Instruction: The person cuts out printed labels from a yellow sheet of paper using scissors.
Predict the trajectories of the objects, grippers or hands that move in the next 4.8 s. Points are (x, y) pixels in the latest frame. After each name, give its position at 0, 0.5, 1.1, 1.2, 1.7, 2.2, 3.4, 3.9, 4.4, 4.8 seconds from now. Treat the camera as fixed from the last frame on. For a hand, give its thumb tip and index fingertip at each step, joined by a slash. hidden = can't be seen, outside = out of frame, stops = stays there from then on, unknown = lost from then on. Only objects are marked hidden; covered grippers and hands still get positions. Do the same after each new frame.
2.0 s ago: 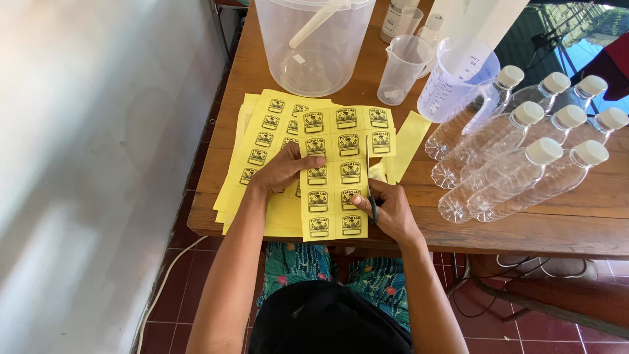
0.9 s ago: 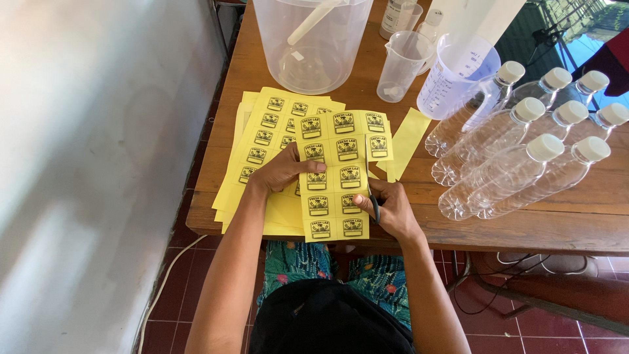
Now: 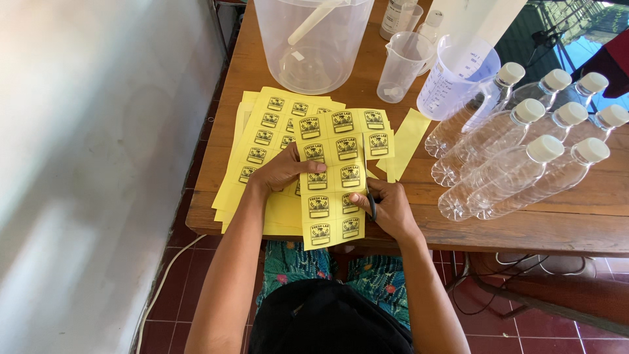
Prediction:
yellow sheet of large labels: (332, 178) (333, 177) (333, 177) (334, 177) (333, 178) (327, 173) (330, 193) stops
small yellow label: (374, 119) (376, 115) (374, 117) (374, 116) (372, 120) (367, 115) (380, 144) (386, 142) stops
left hand: (328, 173)/(337, 143) (329, 174)/(338, 141) (328, 173)/(337, 140) (328, 173)/(337, 141) (329, 173)/(338, 140) (324, 167)/(333, 140) (335, 185)/(334, 157) (337, 187)/(334, 156) (334, 184)/(329, 156) (336, 184)/(336, 159)
right hand: (346, 194)/(352, 199) (349, 196)/(354, 199) (346, 195)/(352, 199) (348, 196)/(353, 199) (351, 195)/(356, 200) (356, 195)/(362, 205) (350, 185)/(363, 199) (345, 181)/(356, 195) (346, 181)/(354, 193) (351, 182)/(359, 195)

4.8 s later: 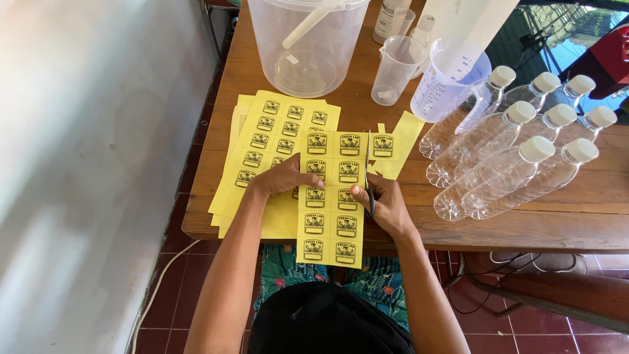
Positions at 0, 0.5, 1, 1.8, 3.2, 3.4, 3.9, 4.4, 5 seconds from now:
black-handled scissors: (367, 183) (367, 181) (366, 181) (367, 181) (375, 176) (374, 177) (376, 178) (376, 177) (389, 177)
yellow sheet of large labels: (330, 198) (332, 197) (333, 196) (333, 196) (335, 191) (336, 190) (336, 190) (337, 190) (348, 180)
yellow sheet of small labels: (280, 152) (280, 152) (280, 152) (280, 152) (280, 152) (280, 152) (272, 165) (268, 165) (264, 144)
left hand: (332, 187)/(332, 161) (329, 188)/(338, 168) (333, 186)/(331, 169) (336, 187)/(336, 172) (324, 173)/(325, 169) (299, 136)/(303, 127) (255, 190)/(211, 188) (250, 192)/(199, 166) (212, 137)/(207, 123)
right hand: (347, 185)/(355, 197) (341, 181)/(348, 192) (345, 181)/(350, 194) (345, 181)/(352, 194) (336, 185)/(348, 182) (338, 187)/(352, 185) (343, 191)/(358, 193) (341, 188)/(355, 186) (347, 180)/(367, 192)

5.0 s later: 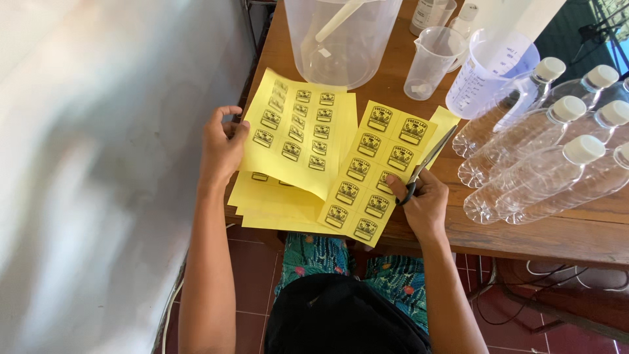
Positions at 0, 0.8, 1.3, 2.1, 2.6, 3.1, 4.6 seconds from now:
black-handled scissors: (417, 173) (429, 173) (429, 175) (426, 177) (429, 177) (439, 180) (422, 176)
yellow sheet of large labels: (374, 174) (385, 169) (384, 170) (384, 170) (386, 169) (397, 169) (347, 163)
yellow sheet of small labels: (293, 135) (302, 145) (302, 152) (301, 154) (300, 151) (298, 149) (331, 142)
left hand: (245, 126)/(241, 114) (256, 162)/(248, 146) (293, 221)/(289, 190) (286, 217)/(295, 189) (279, 189)/(288, 183) (271, 198)/(281, 188) (323, 158)/(333, 153)
right hand: (373, 174)/(393, 187) (394, 170)/(403, 172) (393, 167)/(405, 173) (395, 172)/(405, 171) (397, 171)/(407, 175) (408, 163)/(415, 165) (388, 177)/(396, 177)

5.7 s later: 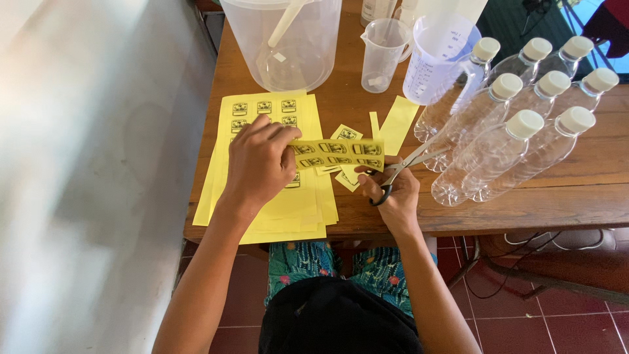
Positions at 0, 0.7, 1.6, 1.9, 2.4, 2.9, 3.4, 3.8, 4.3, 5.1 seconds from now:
black-handled scissors: (396, 171) (390, 180) (396, 176) (385, 171) (356, 182) (355, 184) (358, 183) stops
yellow sheet of large labels: (319, 155) (329, 162) (335, 171) (299, 112) (314, 118) (320, 119) (329, 125) stops
left hand: (285, 142)/(301, 138) (313, 159)/(335, 129) (348, 164)/(352, 161) (298, 124)/(328, 129) (321, 130)/(335, 155) (342, 139)/(339, 156) (351, 160)/(348, 155) (350, 161)/(347, 149) stops
right hand: (358, 176)/(370, 165) (355, 185)/(364, 187) (363, 182)/(370, 175) (360, 181)/(363, 177) (339, 201)/(338, 196) (336, 198)/(336, 196) (338, 197)/(338, 195) (339, 195)/(340, 194) stops

